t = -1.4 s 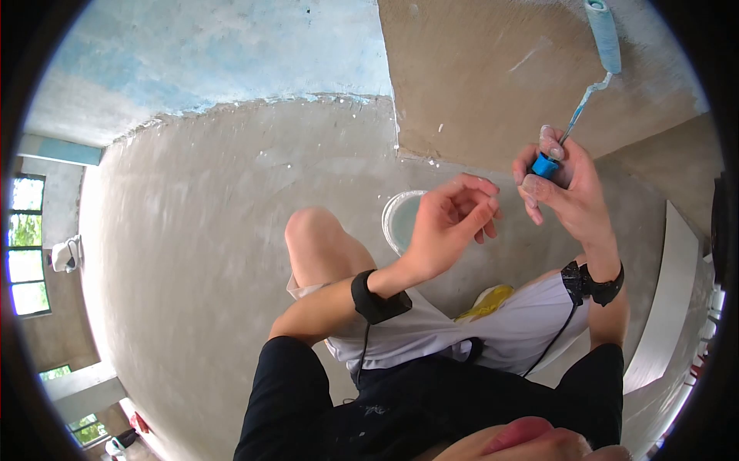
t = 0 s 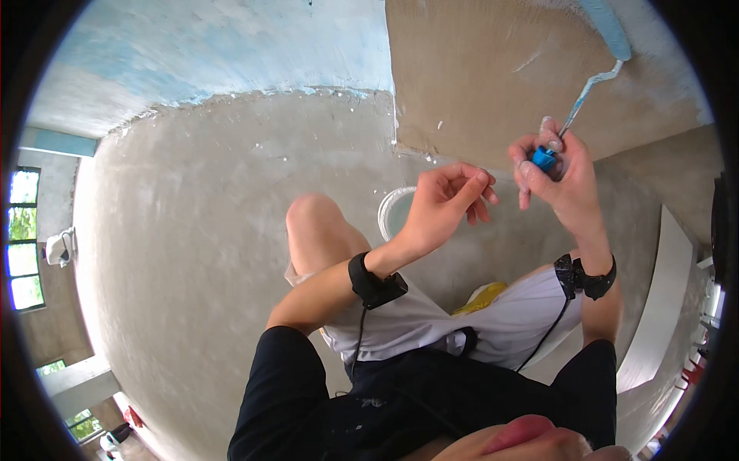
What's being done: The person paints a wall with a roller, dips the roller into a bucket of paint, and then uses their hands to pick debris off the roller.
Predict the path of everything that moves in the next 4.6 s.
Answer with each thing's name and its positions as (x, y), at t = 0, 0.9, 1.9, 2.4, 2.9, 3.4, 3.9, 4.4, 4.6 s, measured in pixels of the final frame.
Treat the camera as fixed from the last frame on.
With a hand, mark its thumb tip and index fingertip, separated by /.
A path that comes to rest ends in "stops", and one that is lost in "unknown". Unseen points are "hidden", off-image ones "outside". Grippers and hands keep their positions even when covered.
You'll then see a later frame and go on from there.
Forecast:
blue paint roller: (596, 78) (570, 80) (594, 93) (618, 92) (610, 92) (567, 88) (590, 78) (566, 85) (564, 75)
left hand: (483, 177)/(491, 185) (492, 184)/(482, 162) (477, 178)/(483, 190) (480, 194)/(475, 198) (479, 186)/(481, 194) (482, 170)/(489, 164) (482, 155)/(484, 156) (480, 164)/(482, 166) (475, 169)/(481, 169)
right hand: (522, 171)/(551, 152) (494, 165)/(528, 151) (567, 119)/(554, 152) (556, 127)/(580, 143) (538, 148)/(574, 148) (503, 161)/(540, 157) (503, 151)/(539, 153) (511, 163)/(537, 175) (512, 163)/(523, 182)

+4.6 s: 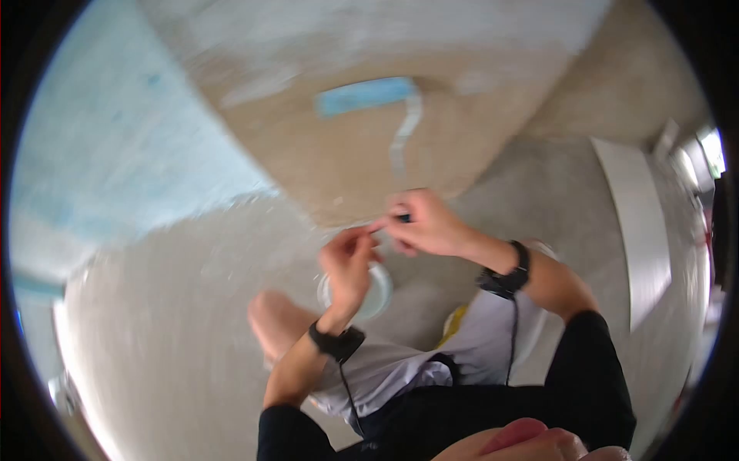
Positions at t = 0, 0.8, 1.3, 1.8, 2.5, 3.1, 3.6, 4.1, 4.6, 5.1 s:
blue paint roller: (404, 124) (422, 65) (404, 115) (392, 135) (395, 132) (431, 81) (406, 127) (406, 135) (404, 139) (400, 146)
left hand: (367, 236)/(373, 232) (363, 241)/(368, 258) (411, 269)/(415, 280) (359, 240)/(367, 229) (351, 234)/(357, 234) (358, 244)/(364, 255) (361, 233)/(372, 238) (371, 241)/(374, 234) (371, 243)/(368, 239) (356, 245)/(362, 249)
right hand: (388, 221)/(403, 231) (427, 128)/(412, 166) (386, 209)/(400, 180) (371, 226)/(387, 195) (362, 225)/(378, 205) (426, 133)/(410, 170) (378, 221)/(392, 200) (384, 228)/(397, 202) (381, 230)/(395, 209) (378, 236)/(385, 213)

